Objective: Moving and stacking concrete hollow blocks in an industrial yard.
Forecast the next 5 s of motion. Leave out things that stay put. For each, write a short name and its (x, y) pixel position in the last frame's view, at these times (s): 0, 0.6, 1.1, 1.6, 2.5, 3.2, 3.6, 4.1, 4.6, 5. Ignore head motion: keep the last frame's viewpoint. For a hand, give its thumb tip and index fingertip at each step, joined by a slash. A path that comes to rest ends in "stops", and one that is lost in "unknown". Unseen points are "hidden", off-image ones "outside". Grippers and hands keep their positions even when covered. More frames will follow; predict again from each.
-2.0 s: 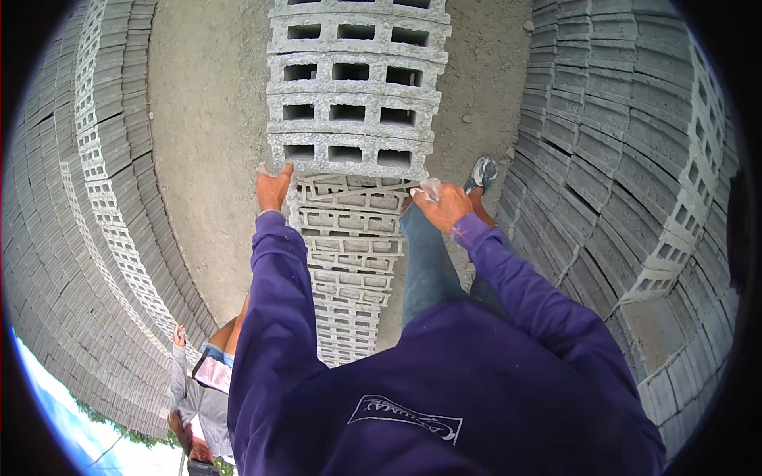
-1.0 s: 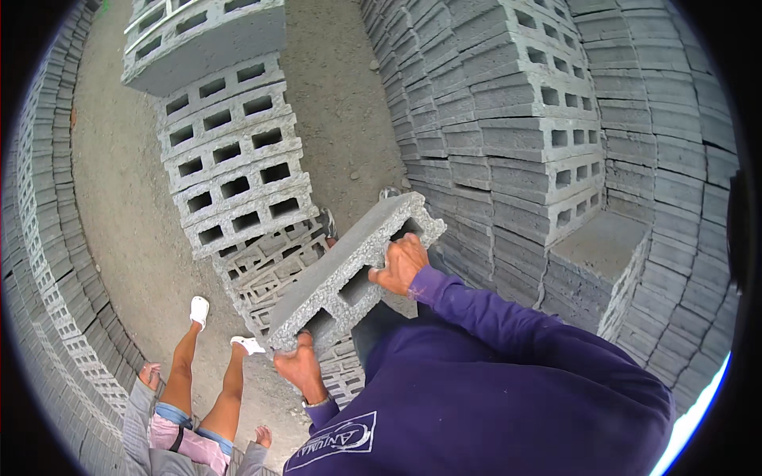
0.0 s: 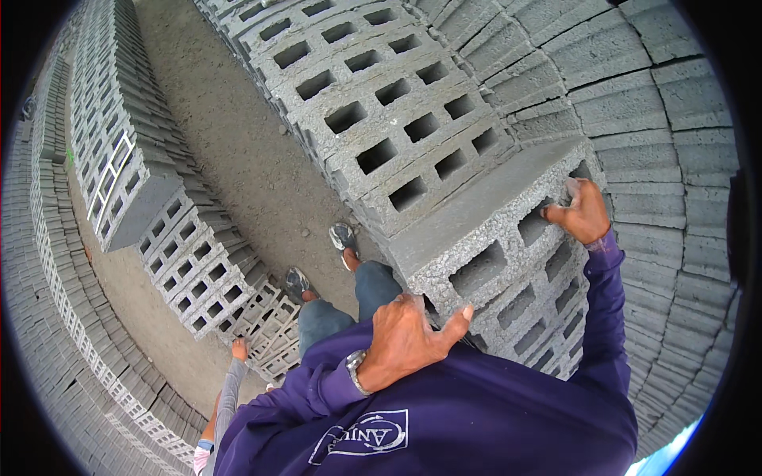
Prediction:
gray concrete hollow block: (506, 232) (513, 228) (519, 216) stops
gray concrete hollow block: (218, 308) (218, 308) (218, 308) (228, 312) (235, 287) (437, 175) (486, 172) (485, 153) stops
gray concrete hollow block: (201, 289) (201, 289) (201, 289) (201, 289) (201, 289) (201, 289) (201, 289) (201, 289) (201, 289) (216, 294)
left hand: (464, 313)/(417, 316) (471, 314)/(428, 286) (227, 315)/(224, 318) (206, 325)/(208, 328) (212, 350)/(211, 345) (372, 261)/(342, 272) (447, 252)/(402, 261) (322, 263)/(319, 251) (192, 311)/(192, 323) (195, 315)/(196, 320)
right hand: (547, 213)/(565, 187) (558, 198)/(567, 178) (244, 274)/(254, 264) (230, 313)/(249, 301) (242, 285)/(258, 269) (499, 155)/(525, 153) (527, 158)/(538, 141) (533, 119)/(549, 109) (218, 283)/(229, 273) (217, 292)/(236, 285)

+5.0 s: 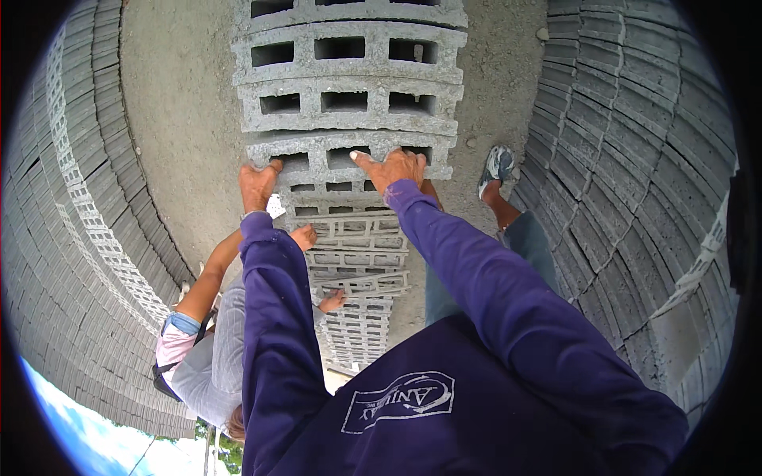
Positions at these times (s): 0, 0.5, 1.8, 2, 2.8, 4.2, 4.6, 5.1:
gray concrete hollow block: (348, 157) (441, 222) (697, 354) (694, 350) (700, 355) stops
gray concrete hollow block: (344, 102) (344, 102) (344, 102) (344, 102) (344, 102) (720, 301) hidden (714, 324)
left hand: (281, 164)/(274, 168) (358, 265)/(331, 263) (665, 390)/(662, 365) (662, 392)/(665, 358) (300, 122)/(271, 124) (602, 392)/(571, 363) (710, 347)/(692, 358) (706, 360)/(705, 332)
right hand: (361, 163)/(392, 169) (475, 226)/(498, 224) (693, 349)/(697, 341) (690, 343)/(694, 336) (506, 164)/(510, 148) unknown

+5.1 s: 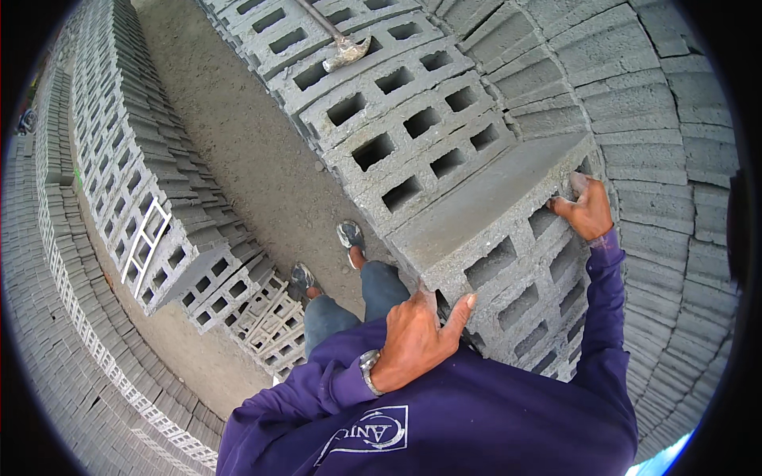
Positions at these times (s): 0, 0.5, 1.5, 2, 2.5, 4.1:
gray concrete hollow block: (512, 226) (523, 208) stops
gray concrete hollow block: (221, 303) (221, 303) (235, 305) (254, 307) (237, 265) (502, 165)
left hand: (468, 299)/(434, 285) (370, 296)/(366, 277) (216, 322)/(216, 329) (249, 351)/(253, 360) (217, 357)/(223, 365) (336, 258)/(335, 234)
right hand: (553, 202)/(564, 185) (573, 182)/(585, 162) (238, 302)/(257, 294) (265, 297)/(279, 288) (253, 267)/(278, 241) (532, 146)/(551, 125)

